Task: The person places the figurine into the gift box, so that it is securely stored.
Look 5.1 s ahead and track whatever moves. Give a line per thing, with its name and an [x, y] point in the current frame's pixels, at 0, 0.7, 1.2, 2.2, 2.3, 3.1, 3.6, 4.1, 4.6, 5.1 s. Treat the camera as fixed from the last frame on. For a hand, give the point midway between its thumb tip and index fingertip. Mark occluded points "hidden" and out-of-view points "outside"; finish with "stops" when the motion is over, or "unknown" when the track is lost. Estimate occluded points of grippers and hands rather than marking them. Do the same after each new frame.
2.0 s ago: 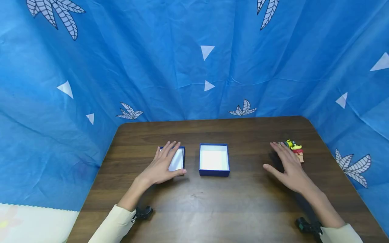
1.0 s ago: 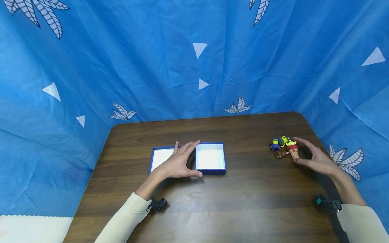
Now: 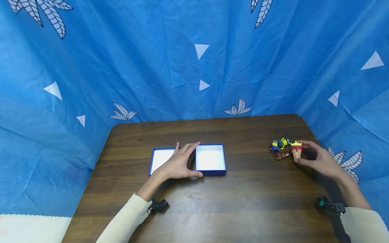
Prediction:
red and beige figurine: [297, 150] [297, 148] [292, 148] [287, 146] [287, 146] [283, 143] [278, 143] [264, 144] [245, 146] [229, 148]
right hand: [299, 151] [299, 149] [294, 150] [287, 147] [286, 147] [283, 143] [281, 145] [265, 146] [246, 148] [230, 151]

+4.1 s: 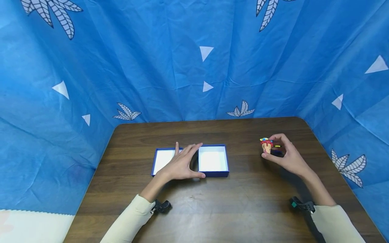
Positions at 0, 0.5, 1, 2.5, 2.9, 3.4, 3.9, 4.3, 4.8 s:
red and beige figurine: [267, 146] [248, 148] [232, 149] [204, 164] stops
right hand: [268, 148] [249, 150] [233, 152] [206, 166] [205, 164] [217, 154] [244, 150] [268, 152] [289, 157]

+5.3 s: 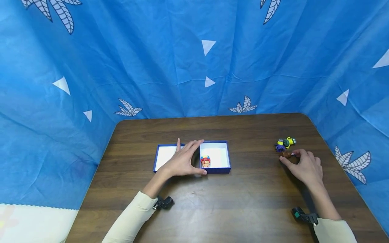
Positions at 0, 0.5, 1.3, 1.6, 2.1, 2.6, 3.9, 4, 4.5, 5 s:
small brown and white figurine: [288, 155] [291, 154] [293, 151] [293, 150] [291, 148] [289, 148] [266, 145] [265, 145] [256, 144] [247, 145]
right hand: [290, 157] [294, 156] [295, 152] [295, 151] [292, 149] [290, 149] [267, 149] [266, 148] [257, 147] [248, 148]

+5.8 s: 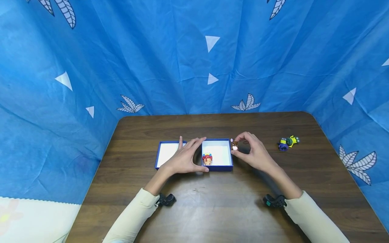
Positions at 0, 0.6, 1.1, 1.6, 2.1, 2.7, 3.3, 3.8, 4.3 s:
small brown and white figurine: [235, 145] [225, 148] [220, 151] [218, 156] [216, 158] stops
right hand: [234, 147] [224, 151] [219, 154] [217, 159] [215, 161] [216, 160] [219, 154] [236, 144] [256, 142]

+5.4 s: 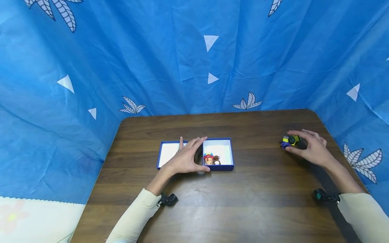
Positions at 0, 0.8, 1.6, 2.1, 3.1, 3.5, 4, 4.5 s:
blue and yellow minion figurine: [286, 142] [286, 142] [283, 140] [281, 141] [275, 143] [270, 142] [263, 141] [256, 143]
right hand: [289, 141] [288, 144] [286, 142] [283, 141] [276, 144] [271, 143] [265, 142] [257, 144]

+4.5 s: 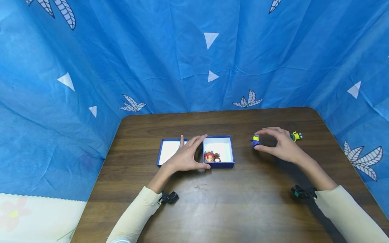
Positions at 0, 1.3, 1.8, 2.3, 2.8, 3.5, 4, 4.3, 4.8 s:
blue and yellow minion figurine: [256, 140] [231, 144] [226, 145] [225, 147] [224, 148] [224, 153] [225, 156] stops
right hand: [257, 142] [231, 146] [225, 146] [224, 147] [223, 149] [223, 153] [223, 156] [225, 158] [230, 144]

